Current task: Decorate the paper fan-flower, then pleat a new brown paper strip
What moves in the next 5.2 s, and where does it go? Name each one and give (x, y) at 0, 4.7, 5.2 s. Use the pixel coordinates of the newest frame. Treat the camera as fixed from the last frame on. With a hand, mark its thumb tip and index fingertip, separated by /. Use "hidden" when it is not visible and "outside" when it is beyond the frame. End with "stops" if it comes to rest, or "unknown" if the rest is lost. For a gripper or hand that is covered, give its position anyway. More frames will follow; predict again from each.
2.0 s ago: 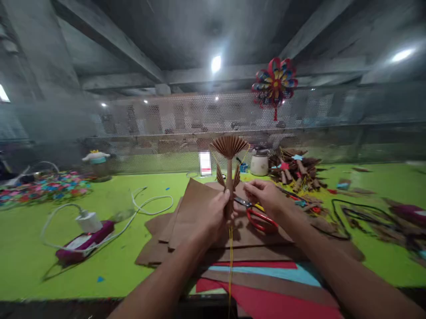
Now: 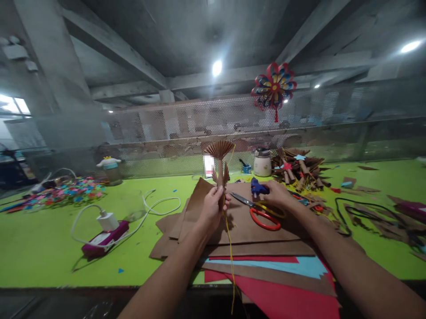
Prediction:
brown paper fan-flower with yellow string: (220, 168) (226, 175) (227, 175)
left hand: (225, 187)/(225, 192) (226, 197)/(222, 199) (225, 197)/(222, 199)

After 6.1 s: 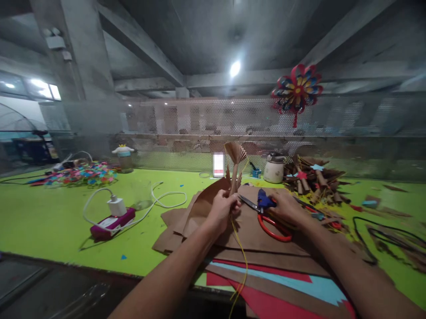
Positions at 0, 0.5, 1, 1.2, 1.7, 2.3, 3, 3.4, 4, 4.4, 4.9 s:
brown paper fan-flower with yellow string: (236, 173) (256, 177) (259, 180) (259, 181) (255, 183) stops
blue hot glue gun: (265, 201) (284, 213) stops
left hand: (239, 194)/(233, 196) (247, 203)/(243, 202) (250, 207)/(246, 206) (249, 207)/(245, 207) (248, 204)/(243, 206) (245, 206)/(240, 206) stops
right hand: (269, 207)/(268, 201) (255, 190)/(255, 187) (253, 193)/(254, 194) (253, 197)/(252, 198) (250, 203)/(242, 203) (254, 207)/(242, 193) (251, 207)/(241, 196) (251, 205)/(243, 197) (251, 206)/(242, 202) stops

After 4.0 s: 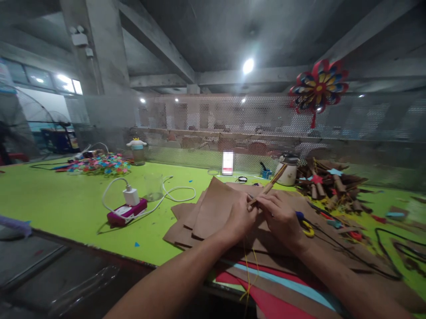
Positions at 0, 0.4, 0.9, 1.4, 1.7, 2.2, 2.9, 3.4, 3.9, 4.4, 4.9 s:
brown paper fan-flower with yellow string: (269, 186) (269, 186) (269, 185) (269, 185) (268, 185) (268, 184) (268, 184) (269, 183) (272, 180) (267, 177) (264, 171)
left hand: (257, 207)/(254, 207) (256, 207)/(254, 206) (256, 207)/(254, 207) (256, 207)/(254, 207) (255, 207)/(253, 207) (255, 207)/(253, 206) (255, 206)/(253, 206) (256, 205)/(253, 204) (260, 202)/(254, 204) (260, 196)/(256, 199) (260, 191)/(257, 198)
right hand: (263, 206)/(254, 201) (263, 206)/(254, 200) (263, 206)/(255, 200) (263, 206)/(255, 200) (264, 206)/(254, 199) (265, 207)/(254, 198) (266, 208)/(255, 198) (266, 207)/(255, 197) (269, 204)/(263, 187) (278, 194)/(272, 186) (275, 189)/(271, 192)

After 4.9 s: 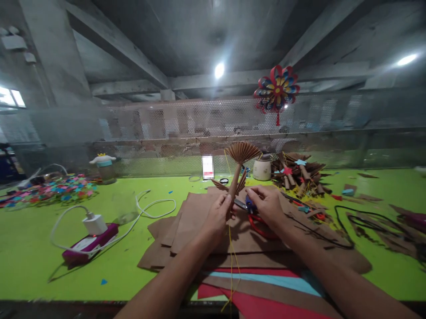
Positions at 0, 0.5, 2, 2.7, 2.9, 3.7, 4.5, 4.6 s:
brown paper fan-flower with yellow string: (236, 175) (226, 171) (219, 171) stops
blue hot glue gun: (251, 205) (251, 205) (262, 182) (251, 190) (251, 190) (250, 190) (255, 207) (255, 208)
left hand: (234, 196)/(234, 202) (227, 192)/(227, 200) (219, 190)/(223, 196) (221, 190)/(227, 196) (221, 191)/(227, 197) (219, 192)/(226, 196) stops
right hand: (248, 191)/(246, 194) (255, 190)/(255, 194) (259, 194)/(255, 198) (250, 198)/(255, 210) stops

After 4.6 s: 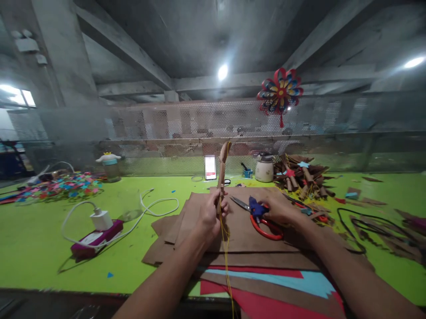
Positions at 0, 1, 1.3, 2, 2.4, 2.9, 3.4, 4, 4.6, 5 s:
brown paper fan-flower with yellow string: (222, 171) (253, 178) (254, 178) (254, 179) (253, 179) (253, 180) (245, 180) (238, 176) stops
left hand: (221, 190)/(226, 194) (242, 202)/(244, 208) (243, 202)/(243, 210) (243, 201)/(245, 209) (240, 200)/(243, 212) (243, 202)/(245, 210) (240, 200)/(242, 208) (241, 197)/(244, 206) (244, 200)/(250, 198) (245, 200)/(250, 197)
right hand: (264, 213)/(258, 208) (254, 186)/(255, 187) (254, 186)/(255, 187) (254, 188)/(254, 186) (253, 193)/(252, 189) (248, 195)/(252, 196) (247, 200)/(244, 203) (245, 204)/(239, 198) stops

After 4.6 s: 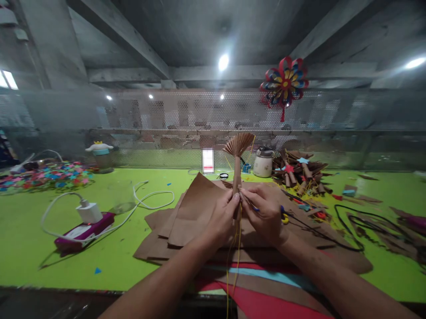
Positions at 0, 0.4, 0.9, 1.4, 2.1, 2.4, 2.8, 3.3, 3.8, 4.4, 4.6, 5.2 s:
brown paper fan-flower with yellow string: (237, 167) (238, 167) (238, 167) (238, 166) (238, 166) (238, 166) (238, 164) (231, 160) (216, 161) (219, 163) (222, 163) (257, 176)
left hand: (244, 195)/(250, 193) (245, 196)/(250, 192) (244, 195)/(249, 191) (244, 195)/(250, 193) (243, 194)/(249, 192) (242, 193)/(245, 201) (241, 193)/(241, 198) (237, 190)/(234, 191) (224, 187)/(221, 188) (227, 188)/(221, 190) (228, 188)/(224, 191) (240, 201)/(239, 200)
right hand: (244, 200)/(238, 192) (244, 200)/(237, 193) (244, 200)/(238, 192) (245, 201)/(238, 193) (245, 200)/(239, 193) (245, 198)/(240, 189) (247, 197)/(249, 180) (250, 194)/(246, 191) (238, 205)/(232, 203) (238, 206)/(232, 209) (239, 202)/(234, 205) (250, 193)/(244, 181)

